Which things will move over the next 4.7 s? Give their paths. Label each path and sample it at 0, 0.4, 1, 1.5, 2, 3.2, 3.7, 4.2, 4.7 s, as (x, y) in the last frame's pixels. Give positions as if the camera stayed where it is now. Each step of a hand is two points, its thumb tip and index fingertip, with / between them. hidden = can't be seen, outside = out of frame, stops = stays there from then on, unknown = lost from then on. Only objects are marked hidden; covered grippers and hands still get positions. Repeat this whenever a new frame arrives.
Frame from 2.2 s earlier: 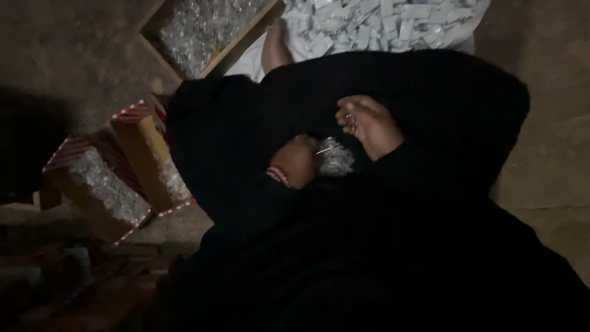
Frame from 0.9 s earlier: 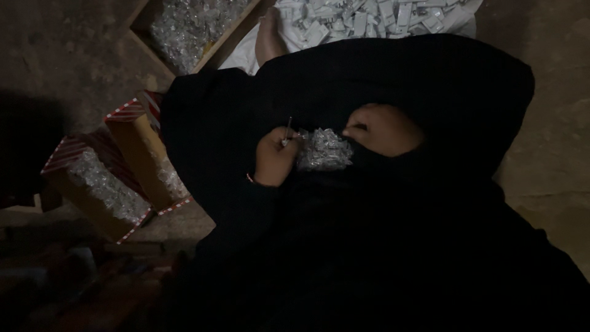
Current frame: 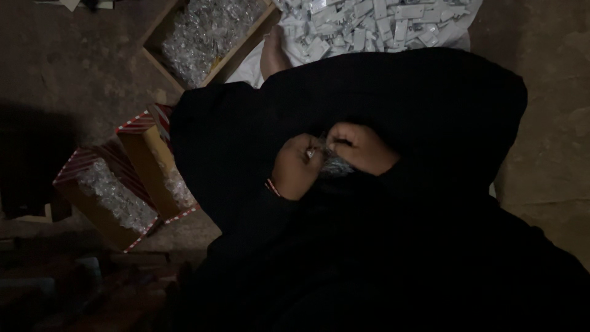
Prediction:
thin metal hand tool: (311, 152) (315, 135) (325, 140) (322, 132) (305, 147) (304, 136) (299, 140) (310, 143) (316, 153)
small clear plastic part: (322, 144) (328, 139) (331, 134) (322, 139) (308, 159) (308, 151) (305, 149) (312, 151) (315, 156)
left hand: (319, 149)/(320, 147) (321, 152)/(315, 138) (318, 153)/(316, 149) (320, 142)/(314, 137) (304, 161)/(299, 157) (300, 147)/(294, 149) (299, 152)/(300, 147) (312, 157)/(313, 154) (321, 158)/(319, 157)
right hand: (330, 148)/(327, 148) (332, 134)/(328, 136) (335, 131)/(330, 130) (321, 138)/(314, 134) (310, 165)/(308, 159) (315, 160)/(320, 161) (322, 145)/(320, 145) (319, 157)/(316, 153) (323, 155)/(311, 141)

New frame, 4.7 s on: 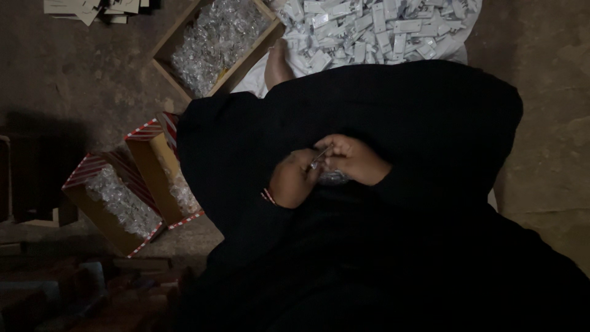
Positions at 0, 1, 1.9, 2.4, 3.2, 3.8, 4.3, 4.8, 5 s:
thin metal hand tool: (318, 158) (299, 144) (311, 136) (314, 138) (320, 139) (317, 145) (314, 139) (311, 145) (300, 140)
small clear plastic part: hidden hidden (318, 150) (320, 149) (327, 130) (320, 142) (317, 142) (314, 155) (309, 149)
left hand: (323, 163)/(322, 162) (294, 158)/(290, 157) (314, 149)/(317, 151) (318, 150)/(321, 149) (317, 148)/(316, 140) (314, 152)/(312, 152) (310, 144)/(307, 148) (311, 154)/(311, 149) (308, 150)/(310, 150)
right hand: (325, 161)/(314, 147) (349, 125)/(345, 109) (327, 151)/(322, 152) (327, 148)/(324, 148) (327, 126)/(325, 130) (321, 138)/(321, 139) (318, 149)/(317, 149) (317, 162)/(317, 156) (316, 158)/(317, 153)

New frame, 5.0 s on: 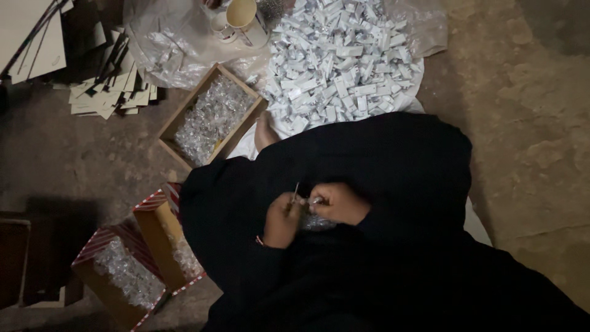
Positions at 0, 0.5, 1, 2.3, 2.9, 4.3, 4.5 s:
thin metal hand tool: (295, 194) (298, 196) (299, 192) (310, 190) hidden (302, 196) (306, 198)
left hand: (303, 202)/(304, 202) (304, 205)/(305, 203) (301, 201)/(302, 195) (312, 201)/(315, 199) (172, 243)/(162, 241) (310, 208)/(314, 206) (314, 210)/(314, 208)
right hand: (310, 209)/(311, 205) (311, 206)/(310, 206) (312, 201)/(312, 202) (321, 203)/(319, 201) (326, 202)/(320, 198) (320, 200)/(318, 203) (320, 201)/(320, 204)

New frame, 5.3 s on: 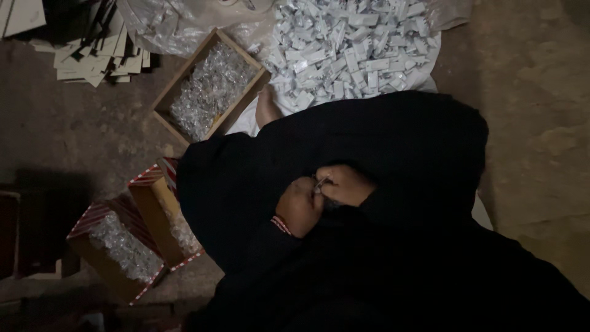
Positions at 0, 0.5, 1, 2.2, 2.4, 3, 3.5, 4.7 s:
thin metal hand tool: (318, 184) (316, 176) hidden (304, 170) (310, 172) (299, 167) (298, 170) hidden
small clear plastic part: (320, 184) (323, 169) (318, 177) (315, 182) (318, 183) (307, 180) (303, 178) hidden
left hand: (318, 185)/(315, 183) (312, 186)/(312, 178) (313, 190)/(312, 191) (310, 183)/(311, 183) (313, 182)/(313, 180) (297, 178)/(293, 174) (303, 183)/(303, 179) (303, 191)/(302, 186)
right hand: (323, 186)/(321, 186) (325, 162)/(326, 167) (319, 176)/(319, 177) (318, 192)/(319, 188) (319, 190)/(318, 188) (317, 189)/(321, 191) (322, 176)/(321, 174) (327, 166)/(327, 163)

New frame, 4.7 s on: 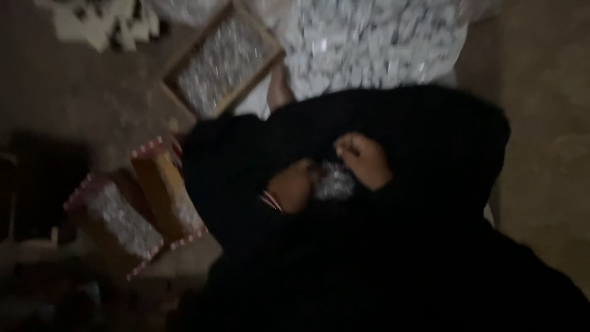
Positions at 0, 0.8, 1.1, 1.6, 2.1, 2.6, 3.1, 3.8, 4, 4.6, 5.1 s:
thin metal hand tool: hidden (314, 155) (312, 162) (320, 168) (316, 158) (324, 161) (323, 159) (313, 158) (303, 149) (315, 157) (311, 159)
small clear plastic part: hidden (318, 161) (322, 163) (328, 161) (325, 167) (333, 155) (329, 153) (319, 168) stops
left hand: (311, 173)/(310, 169) (323, 168)/(321, 166) (318, 167)/(321, 164) (321, 170)/(319, 165) (317, 165)/(321, 166) (322, 168)/(323, 165) (319, 169)/(318, 167) (307, 160)/(304, 163) (302, 156)/(303, 157) (318, 171)/(319, 171) (312, 169)/(310, 170)
right hand: (338, 150)/(338, 146) (325, 163)/(325, 165) (326, 161)/(327, 162) (329, 166)/(326, 165) (330, 165)/(324, 165) (337, 147)/(331, 150) (329, 151)/(327, 150) (321, 174)/(321, 177) (320, 188)/(323, 188) (329, 169)/(327, 170) (328, 170)/(330, 172)

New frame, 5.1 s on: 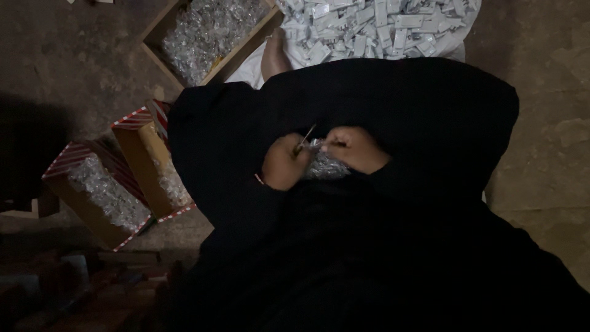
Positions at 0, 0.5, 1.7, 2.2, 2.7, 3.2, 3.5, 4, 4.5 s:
thin metal hand tool: (306, 137) (313, 137) (312, 135) (308, 134) (313, 137) (313, 135) (318, 144) (320, 154) (320, 133)
small clear plastic part: hidden hidden hidden (316, 143) (322, 141) (320, 144) (321, 146) (326, 147) (332, 127)
left hand: (307, 148)/(305, 148) (313, 141)/(314, 143) (308, 146)/(306, 148) (318, 147)/(317, 149) (323, 148)/(323, 145) (322, 151)/(321, 139) (320, 151)/(322, 150) (321, 153)/(322, 152) (319, 144)/(320, 141)
right hand: (324, 149)/(325, 150) (325, 149)/(321, 150) (339, 128)/(335, 122) (325, 145)/(321, 143) (329, 141)/(328, 143) (330, 151)/(331, 148) (324, 155)/(324, 144) (331, 155)/(326, 157) (335, 125)/(334, 130)

